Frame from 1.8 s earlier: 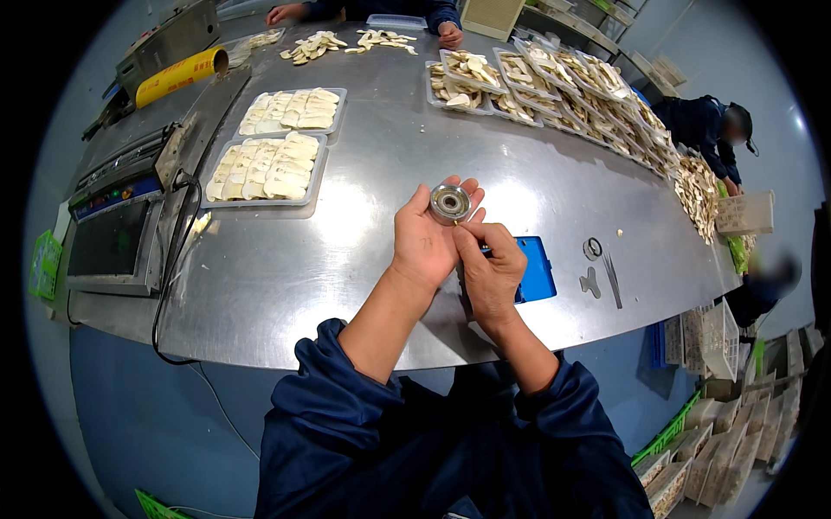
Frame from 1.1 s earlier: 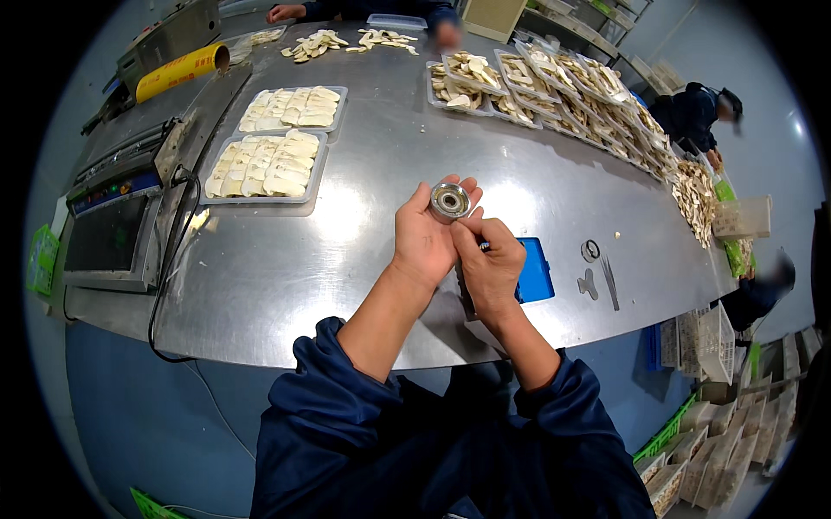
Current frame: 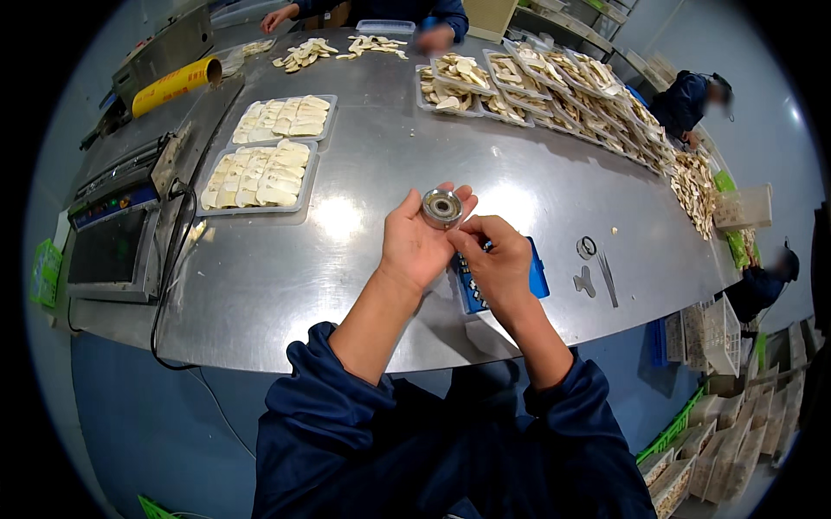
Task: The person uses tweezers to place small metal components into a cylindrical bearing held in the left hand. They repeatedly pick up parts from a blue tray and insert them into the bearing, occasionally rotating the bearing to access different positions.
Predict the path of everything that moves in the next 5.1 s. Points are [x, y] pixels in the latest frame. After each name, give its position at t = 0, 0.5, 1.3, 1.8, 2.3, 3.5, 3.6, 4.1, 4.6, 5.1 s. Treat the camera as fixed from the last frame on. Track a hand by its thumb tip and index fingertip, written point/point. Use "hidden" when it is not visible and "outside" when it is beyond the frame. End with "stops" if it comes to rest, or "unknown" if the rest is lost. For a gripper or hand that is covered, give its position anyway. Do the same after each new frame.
round metal bearing: [441, 209] [441, 206] [442, 208] [449, 214] [464, 234] [472, 221] [467, 220] [451, 217] [457, 222] [464, 221]
metal tweezers: [608, 279] [608, 279] [608, 279] [608, 279] [608, 279] [608, 279] [608, 279] [604, 271] [610, 228] [476, 194]
left hand: [414, 191]/[451, 186] [414, 191]/[451, 184] [413, 189]/[450, 185] [413, 188]/[466, 192] [429, 194]/[485, 212] [433, 192]/[488, 198] [431, 194]/[483, 199] [419, 198]/[459, 201] [425, 199]/[471, 207] [429, 190]/[480, 199]
right hand: [454, 236]/[464, 232] [452, 230]/[460, 226] [463, 227]/[471, 224] [461, 239]/[474, 189] [475, 257]/[460, 194] [472, 244]/[468, 175] [473, 247]/[468, 179] [613, 272]/[619, 261] [591, 239]/[597, 224] [467, 244]/[459, 177]

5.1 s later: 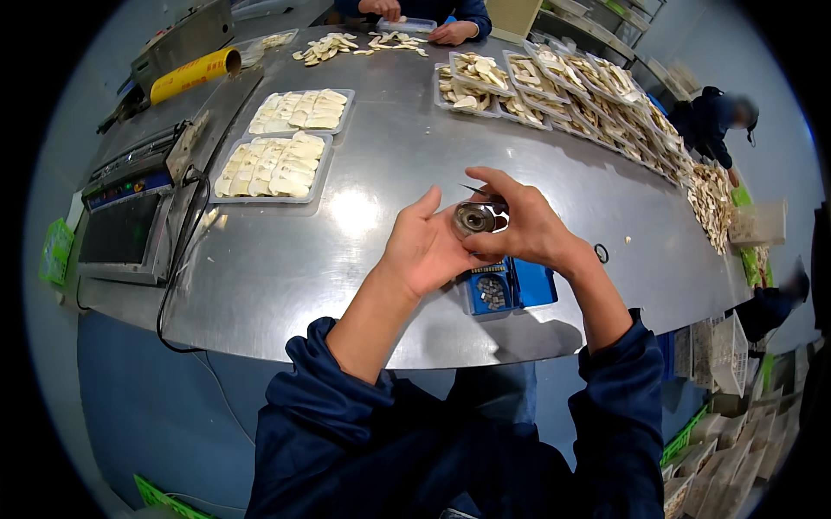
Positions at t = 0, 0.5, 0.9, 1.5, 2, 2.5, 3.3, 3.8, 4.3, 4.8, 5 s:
round metal bearing: [474, 221] [456, 209] [453, 209] [455, 211] [457, 213] [456, 213] [449, 209] stops
metal tweezers: [486, 193] [509, 198] [476, 203] [471, 208] [471, 206] [473, 206] [493, 196] [463, 248] stops
left hand: [439, 188]/[492, 199] [426, 192]/[459, 188] [425, 195]/[456, 189] [428, 197]/[459, 191] [430, 196]/[461, 192] [429, 198]/[460, 193] [419, 193]/[451, 189] [408, 188]/[447, 183] stops
right hand: [475, 243]/[470, 176] [512, 194]/[516, 191] [493, 205]/[491, 198] [487, 211]/[488, 206] [490, 209]/[490, 206] [487, 212]/[485, 204] [513, 210]/[507, 197] [471, 261]/[479, 270] [464, 256]/[474, 263] [468, 255]/[474, 262] [470, 258]/[477, 269]

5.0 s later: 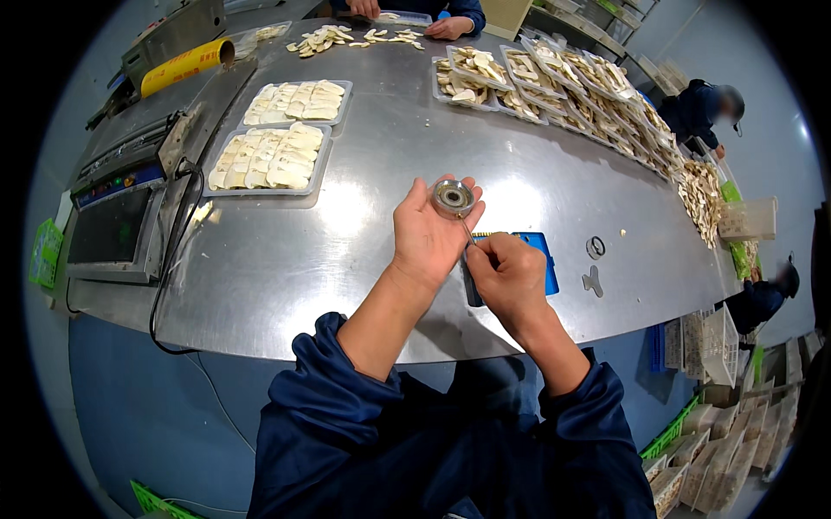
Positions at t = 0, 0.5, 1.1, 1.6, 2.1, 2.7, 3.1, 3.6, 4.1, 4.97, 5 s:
round metal bearing: [452, 199] [446, 197] [439, 194] [439, 194] [439, 194] [438, 199] [450, 198] [427, 194] [428, 195] [442, 195] [444, 196]
metal tweezers: [470, 237] [517, 242] [496, 267] [493, 266] [526, 266] [607, 274] [607, 274] [607, 274] [607, 274] [605, 267] [612, 270]
right hand: [477, 250]/[484, 261] [522, 253]/[523, 259] [500, 273]/[505, 282] [497, 271]/[502, 282] [529, 267]/[530, 272] [553, 243]/[554, 241] [535, 240]/[538, 242] [625, 258]/[617, 259] [622, 271]/[622, 270] [606, 273]/[608, 279] [608, 271]/[608, 277]

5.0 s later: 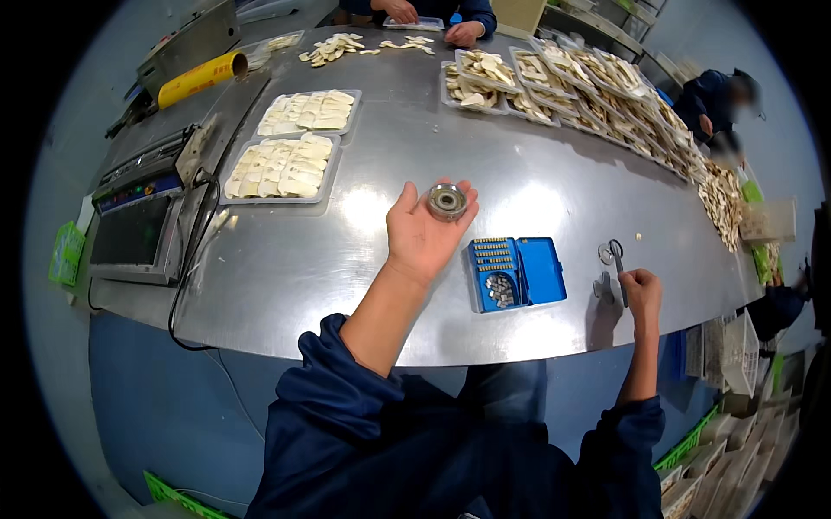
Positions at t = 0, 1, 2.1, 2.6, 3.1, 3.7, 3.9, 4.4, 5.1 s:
metal tweezers: [621, 274] [460, 256] [465, 250] [574, 220] [585, 241] stops
right hand: [620, 273]/[621, 280] [471, 272]/[476, 282] [472, 264]/[477, 276] [574, 232]/[575, 236] [591, 223]/[584, 228] [552, 244]/[533, 242] [533, 252]/[514, 255] [520, 261]/[501, 250] [529, 251]/[514, 247]

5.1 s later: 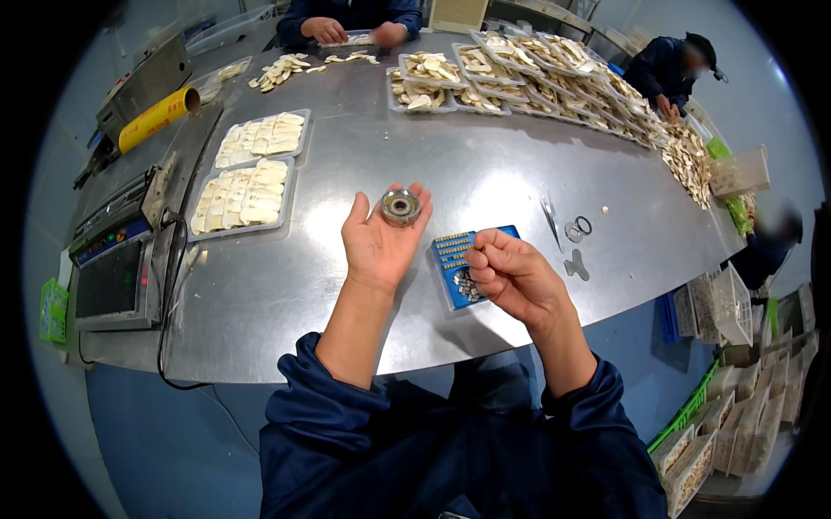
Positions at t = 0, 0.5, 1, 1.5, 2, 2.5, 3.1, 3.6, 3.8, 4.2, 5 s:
right hand: [490, 243]/[475, 241] [459, 247]/[451, 244] [424, 239]/[421, 231] [419, 249]/[420, 243] [422, 251]/[425, 247] [421, 236]/[427, 235] [418, 231]/[425, 227] [424, 230]/[435, 226] [421, 232]/[434, 230] [451, 214]/[461, 220] [415, 228]/[432, 184]

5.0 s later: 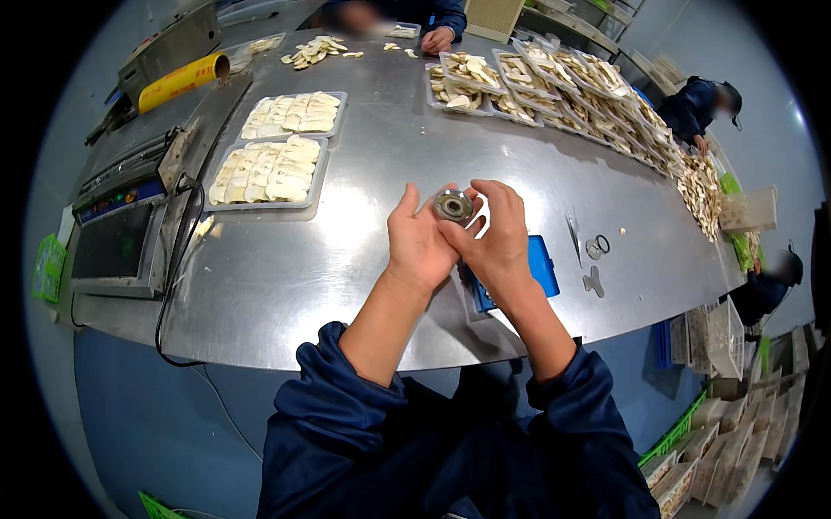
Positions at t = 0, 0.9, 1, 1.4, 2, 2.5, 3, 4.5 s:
round metal bearing: [453, 208] [479, 241] [481, 237] [471, 230] [482, 234] [484, 249] [480, 246] [485, 233]
left hand: [408, 184]/[454, 187] [441, 194]/[498, 211] [436, 194]/[497, 208] [430, 199]/[484, 209] [442, 200]/[495, 208] [446, 203]/[499, 215] [442, 207]/[490, 216] [445, 203]/[499, 208]
right hand: [452, 226]/[475, 184] [485, 263]/[477, 193] [479, 258]/[483, 185] [495, 261]/[501, 186] [491, 263]/[474, 194] [504, 281]/[470, 205] [496, 276]/[479, 197] [489, 269]/[484, 195]

